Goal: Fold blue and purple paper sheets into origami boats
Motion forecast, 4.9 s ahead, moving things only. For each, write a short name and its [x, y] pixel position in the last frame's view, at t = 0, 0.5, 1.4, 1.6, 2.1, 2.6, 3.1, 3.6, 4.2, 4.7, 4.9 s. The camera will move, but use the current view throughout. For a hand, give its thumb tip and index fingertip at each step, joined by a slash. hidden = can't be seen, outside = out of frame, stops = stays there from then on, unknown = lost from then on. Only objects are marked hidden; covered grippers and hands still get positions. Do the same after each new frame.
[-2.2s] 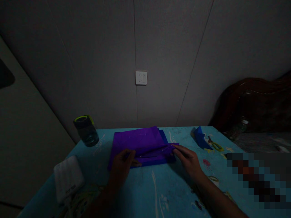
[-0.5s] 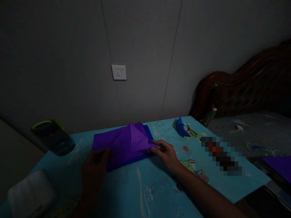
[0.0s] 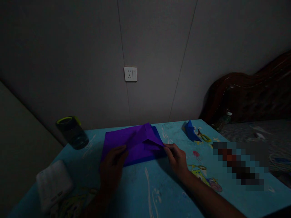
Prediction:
purple origami paper boat: [145, 140] [143, 144] [137, 157] [140, 161] [144, 169] [148, 167] [149, 158] [146, 151] [149, 153] [147, 153] [149, 154]
left hand: [127, 152]/[126, 149] [143, 166]/[149, 158] [133, 154]/[133, 144] [136, 156]/[135, 146] [141, 163]/[144, 155] [140, 163]/[139, 147] [137, 156]/[136, 148] [135, 155]/[134, 156] [138, 159]/[139, 154] [140, 155]/[133, 145] [139, 157]/[136, 151]
right hand: [164, 149]/[161, 148] [150, 160]/[151, 161] [148, 167]/[149, 157] [153, 172]/[152, 147] [154, 168]/[150, 167] [154, 155]/[151, 148] [156, 151]/[155, 152] [158, 155]/[156, 152] [159, 153]/[157, 153] [159, 153]/[154, 148] [159, 153]/[156, 142]

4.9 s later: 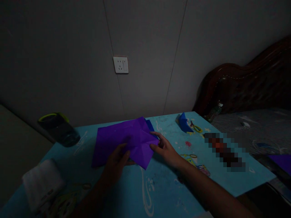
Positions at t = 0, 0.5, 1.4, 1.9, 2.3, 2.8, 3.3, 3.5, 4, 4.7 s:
purple origami paper boat: [141, 147] [142, 154] [137, 150] [134, 152] [135, 153] [142, 150] [138, 152] [136, 152] [138, 160] [141, 163]
left hand: [132, 150]/[129, 145] [130, 153]/[130, 157] [135, 158]/[137, 151] [138, 162]/[134, 146] [137, 164]/[134, 142] [130, 158]/[138, 148] [134, 156]/[133, 149] [135, 156]/[131, 143] [138, 159]/[139, 153] [134, 160]/[135, 157]
right hand: [151, 145]/[149, 135] [151, 150]/[148, 154] [148, 155]/[142, 149] [141, 163]/[137, 150] [142, 164]/[137, 150] [152, 149]/[145, 146] [147, 156]/[139, 150] [143, 160]/[139, 150] [140, 162]/[138, 152] [143, 156]/[142, 152]

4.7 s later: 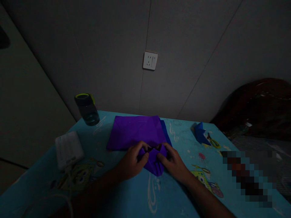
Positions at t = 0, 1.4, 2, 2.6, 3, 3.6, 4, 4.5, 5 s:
purple origami paper boat: [154, 159] [157, 155] [158, 161] [160, 165] [153, 150] [149, 146] [150, 152] [147, 146] [145, 136]
left hand: [147, 154]/[149, 151] [155, 159]/[153, 150] [157, 170]/[159, 176] [156, 173]/[153, 180] [155, 156]/[152, 145] [144, 150]/[147, 149] [151, 151]/[146, 147] [146, 144]/[143, 143] [141, 143]/[141, 140]
right hand: [158, 154]/[156, 149] [161, 148]/[162, 154] [166, 149]/[160, 169] [171, 145]/[158, 151] [159, 150]/[159, 136] [159, 150]/[157, 140] [154, 160]/[149, 153] [148, 164]/[146, 154] [154, 158]/[152, 159]

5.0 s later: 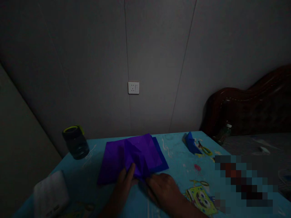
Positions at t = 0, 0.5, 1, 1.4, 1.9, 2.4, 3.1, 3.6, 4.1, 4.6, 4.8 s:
purple origami paper boat: [136, 159] [185, 140] [181, 141] [177, 141] stops
purple paper sheet: [128, 156] [128, 156] [128, 156] [128, 156] [133, 160] [134, 161] [135, 154] [140, 154] [151, 154] [151, 183] [150, 179]
left hand: [133, 168]/[135, 164] [126, 163]/[128, 162] [119, 158]/[120, 157] [109, 160]/[107, 155] [112, 158]/[111, 152] [108, 159]/[110, 162] [106, 155]/[107, 155] [110, 153]/[111, 154] [127, 162]/[124, 155] [126, 158]/[133, 161] [135, 169]/[138, 166]
right hand: [149, 182]/[147, 184] [185, 149]/[185, 151] [183, 150]/[184, 146] [161, 161]/[159, 156] [160, 160]/[161, 156] [163, 161]/[160, 156] [161, 158]/[163, 147] [166, 153]/[164, 149] [164, 156]/[166, 145] [166, 174]/[160, 159] [163, 166]/[159, 160]

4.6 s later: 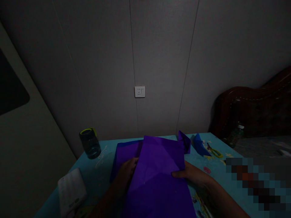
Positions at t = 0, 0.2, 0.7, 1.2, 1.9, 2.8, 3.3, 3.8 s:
purple paper sheet: [160, 182] [160, 178] [165, 182] [165, 180] [159, 172] [156, 174] [159, 171] [156, 160]
left hand: [136, 158]/[142, 161] [144, 168]/[147, 165] [140, 165]/[142, 163] [145, 172]/[142, 164] [137, 162]/[142, 157] [144, 165]/[146, 161] [144, 164]/[144, 157] [146, 174]/[146, 157]
right hand: [174, 174]/[168, 160] [171, 166]/[167, 161] [175, 160]/[175, 160] [175, 159]/[173, 158] [175, 156]/[171, 150] [165, 166]/[162, 158] [169, 160]/[167, 156] [170, 167]/[167, 152]

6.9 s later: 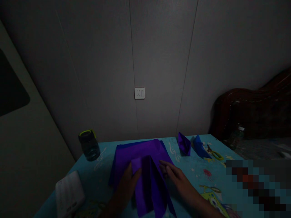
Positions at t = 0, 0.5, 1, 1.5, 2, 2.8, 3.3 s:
purple paper sheet: [151, 185] [157, 189] [155, 185] [152, 185] [151, 188] [149, 188] [146, 188]
left hand: [142, 168]/[141, 160] [140, 172]/[139, 161] [139, 166]/[141, 164] [143, 180]/[153, 170] [148, 185]/[151, 168] [145, 179]/[151, 167] [137, 168]/[136, 159]
right hand: [167, 166]/[159, 163] [173, 165]/[166, 163] [169, 172]/[163, 164] [165, 175]/[159, 164] [164, 181]/[151, 175] [157, 194]/[150, 181] [158, 186]/[149, 181]

